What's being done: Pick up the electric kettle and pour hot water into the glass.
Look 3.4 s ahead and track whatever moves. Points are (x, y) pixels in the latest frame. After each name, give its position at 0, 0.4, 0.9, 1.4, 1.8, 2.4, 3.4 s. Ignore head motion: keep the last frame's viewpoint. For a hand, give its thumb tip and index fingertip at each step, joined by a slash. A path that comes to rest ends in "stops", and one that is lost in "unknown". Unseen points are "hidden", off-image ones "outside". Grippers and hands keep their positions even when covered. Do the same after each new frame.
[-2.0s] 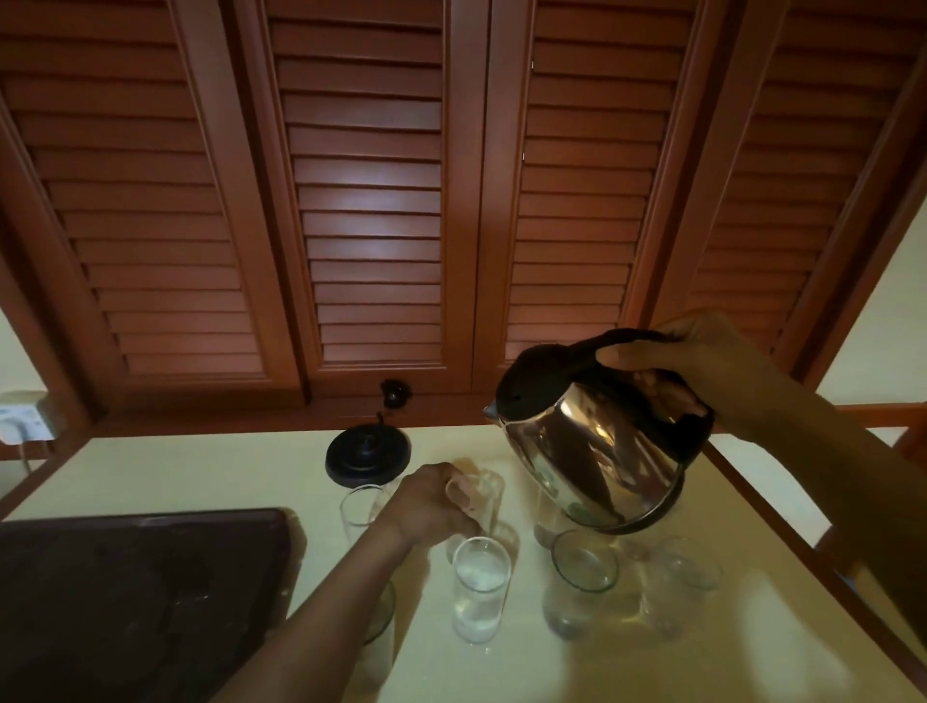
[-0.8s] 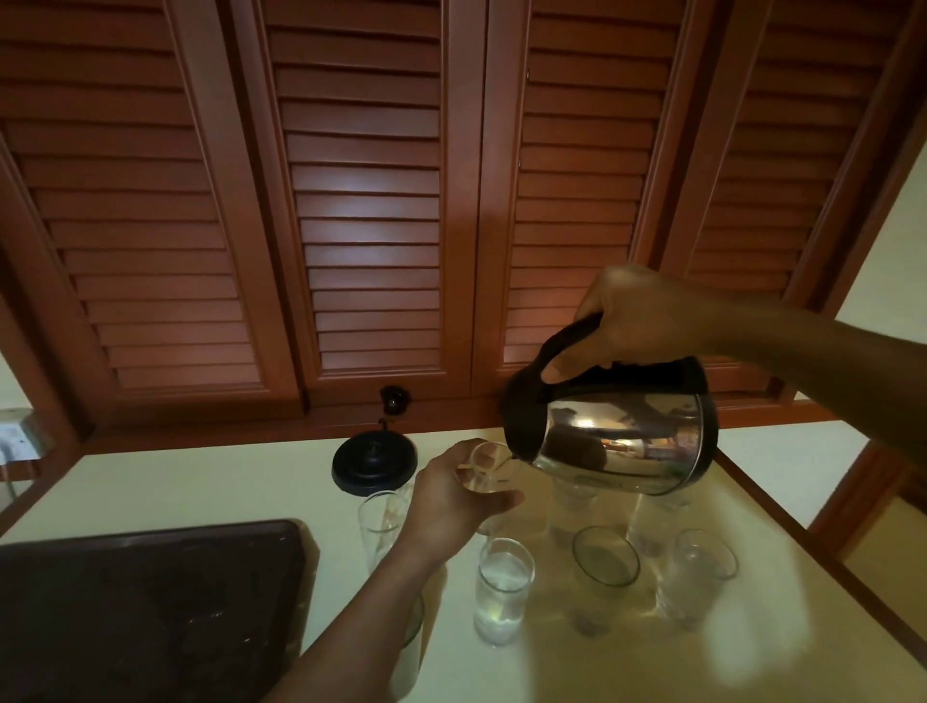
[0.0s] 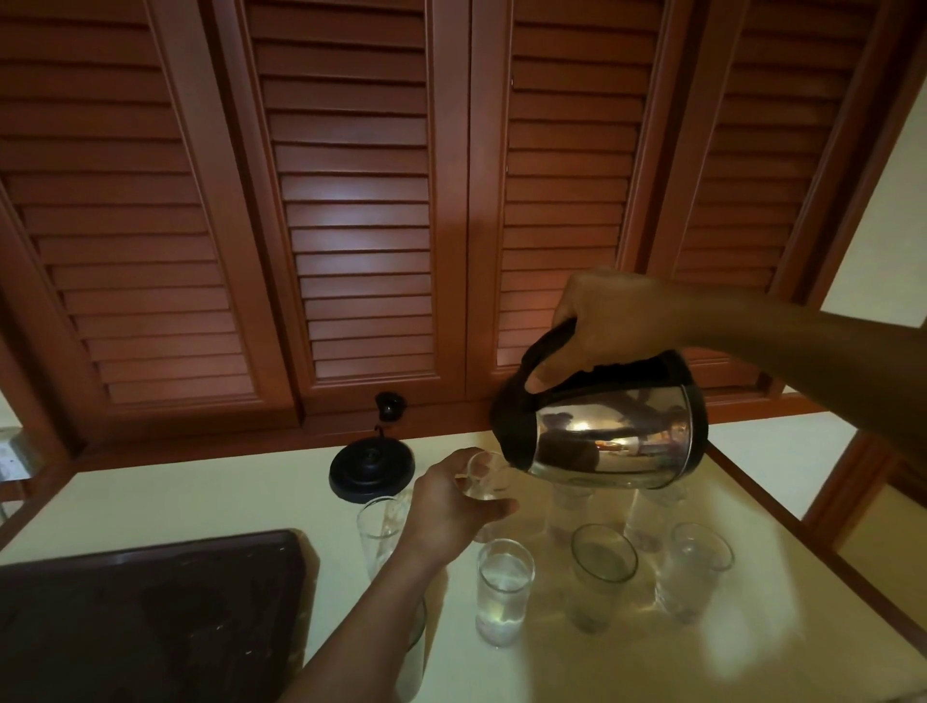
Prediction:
steel electric kettle: (605, 426) (603, 425) (606, 429) (599, 427) (602, 428) (613, 441) (544, 434)
small clear drinking glass: (487, 491) (487, 493) (489, 493) (490, 494) (490, 501) (481, 523) (480, 523)
left hand: (516, 504)/(495, 461) (515, 506)/(495, 459) (514, 508)/(493, 460) (515, 511)/(492, 461) (522, 517)/(494, 469) (504, 538)/(486, 498) (414, 569)/(406, 522)
right hand: (523, 380)/(560, 370) (523, 363)/(564, 356) (522, 368)/(565, 361) (518, 370)/(569, 368) (532, 359)/(578, 359) (654, 341)/(669, 351) (570, 321)/(603, 354)

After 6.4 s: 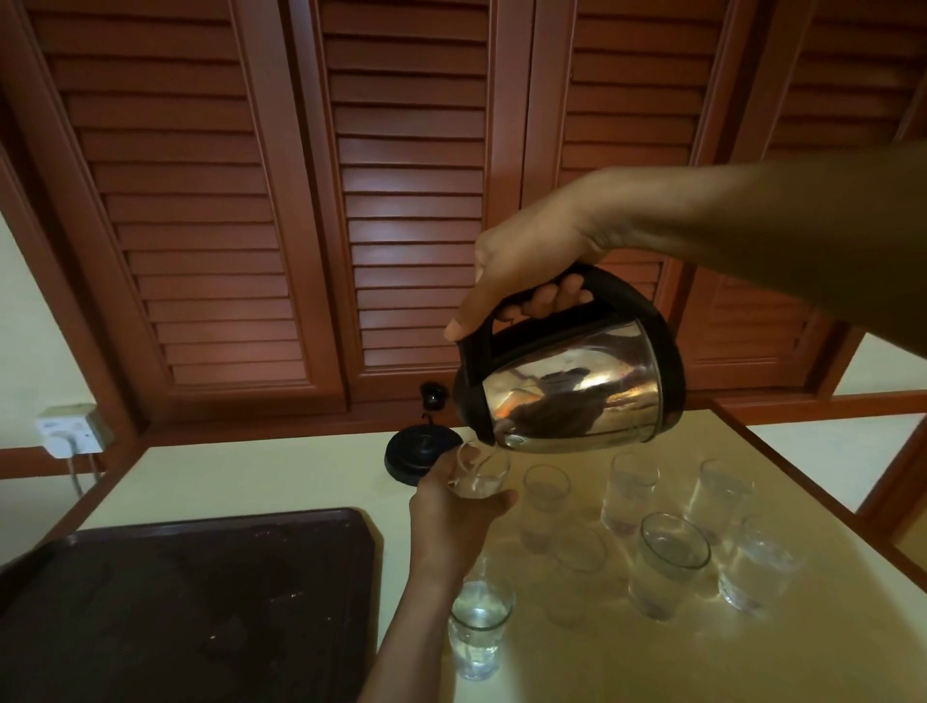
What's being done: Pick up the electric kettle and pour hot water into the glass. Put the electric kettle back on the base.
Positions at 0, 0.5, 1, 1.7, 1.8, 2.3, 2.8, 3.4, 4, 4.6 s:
steel electric kettle: hidden hidden (570, 398) (627, 407) (632, 401) (599, 397) (472, 374) (418, 404) stops
small clear drinking glass: (478, 486) (478, 485) (474, 485) (460, 511) (462, 519) stops
left hand: (513, 493)/(483, 452) (512, 496)/(482, 459) (508, 493)/(485, 464) (469, 529)/(475, 497) (476, 544)/(478, 511) (491, 457)/(461, 422) (456, 388)/(439, 331) (413, 423)/(393, 372) (432, 398)/(411, 362) (420, 421)/(394, 369)

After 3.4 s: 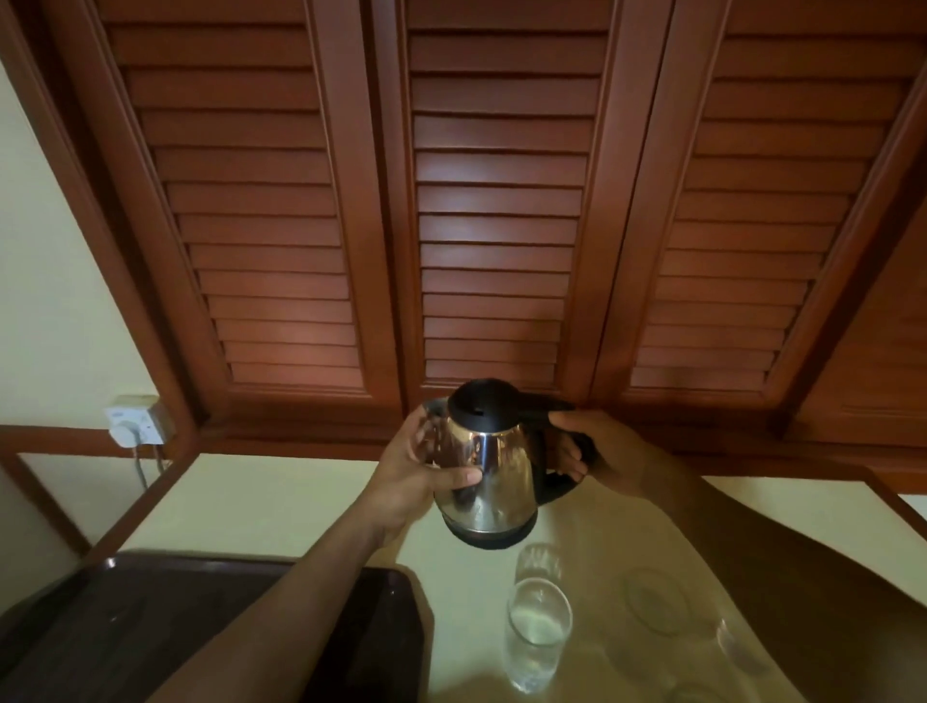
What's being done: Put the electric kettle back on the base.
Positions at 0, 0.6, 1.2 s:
left hand: (481, 489)/(459, 415) (507, 460)/(482, 403) (489, 485)/(461, 408)

